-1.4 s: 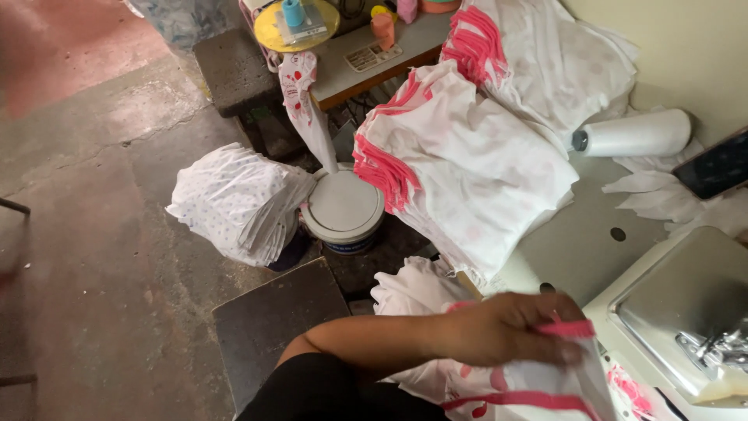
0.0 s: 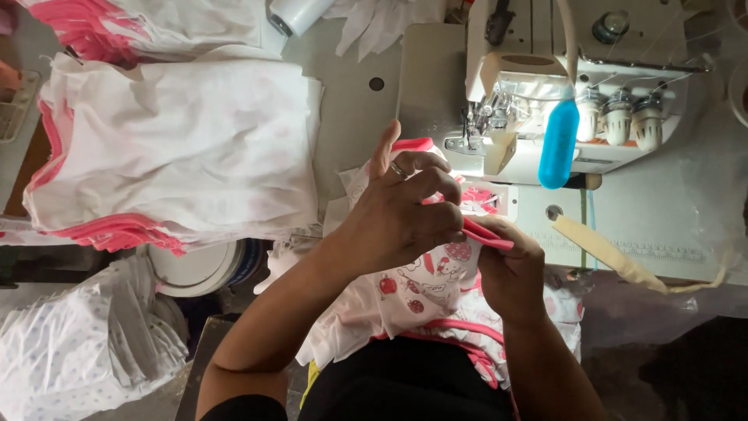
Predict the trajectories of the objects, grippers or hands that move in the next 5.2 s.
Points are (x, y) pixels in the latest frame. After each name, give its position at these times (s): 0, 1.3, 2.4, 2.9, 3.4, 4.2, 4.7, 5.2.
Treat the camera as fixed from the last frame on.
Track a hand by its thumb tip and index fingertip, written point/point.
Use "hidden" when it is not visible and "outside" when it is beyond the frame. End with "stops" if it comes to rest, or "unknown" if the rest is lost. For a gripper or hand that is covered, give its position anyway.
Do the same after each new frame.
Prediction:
white printed baby vest with pink trim: (415, 263) (389, 259) (413, 210) (373, 201) (396, 204) (386, 204) (401, 193) (402, 186)
left hand: (471, 239)/(453, 227) (443, 235)/(447, 255) (466, 159)/(468, 150) (464, 157)/(456, 156) (461, 161)/(455, 157) (462, 161)/(450, 163) (459, 122)/(453, 126) (459, 107)/(461, 58)
right hand: (472, 233)/(460, 219) (448, 236)/(447, 218) (458, 212)/(467, 216) unknown

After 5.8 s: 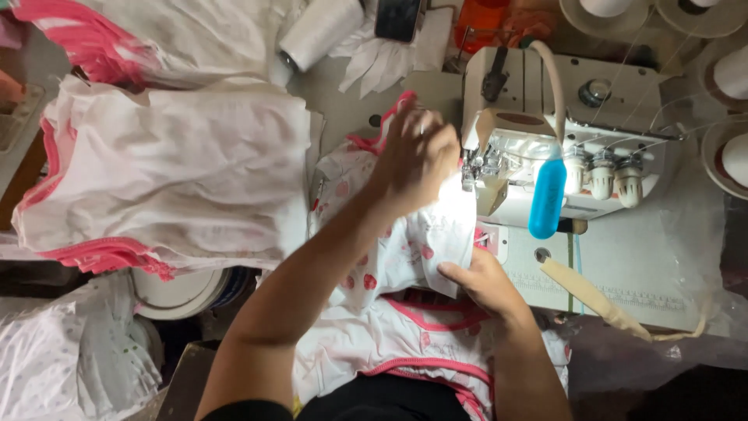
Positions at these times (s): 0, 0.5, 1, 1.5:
white printed baby vest with pink trim: (397, 216) (392, 200) (397, 208) (393, 183)
left hand: (452, 154)/(445, 151) (442, 204)/(438, 208) (449, 247)/(453, 241) (436, 176)/(441, 153)
right hand: (438, 267)/(439, 264) (482, 214)/(482, 214) (454, 292)/(480, 258) (450, 273)/(445, 258)

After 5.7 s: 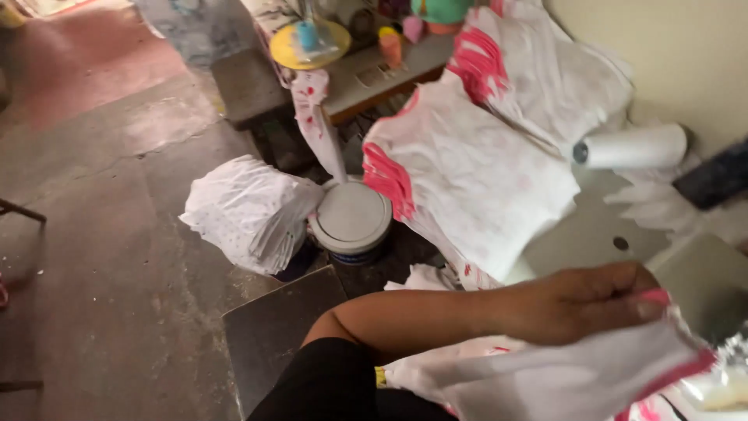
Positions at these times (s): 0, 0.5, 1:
white printed baby vest with pink trim: (561, 374) (498, 322) (507, 325)
left hand: (651, 307)/(645, 316) (556, 337)/(561, 328) (539, 375)/(531, 338)

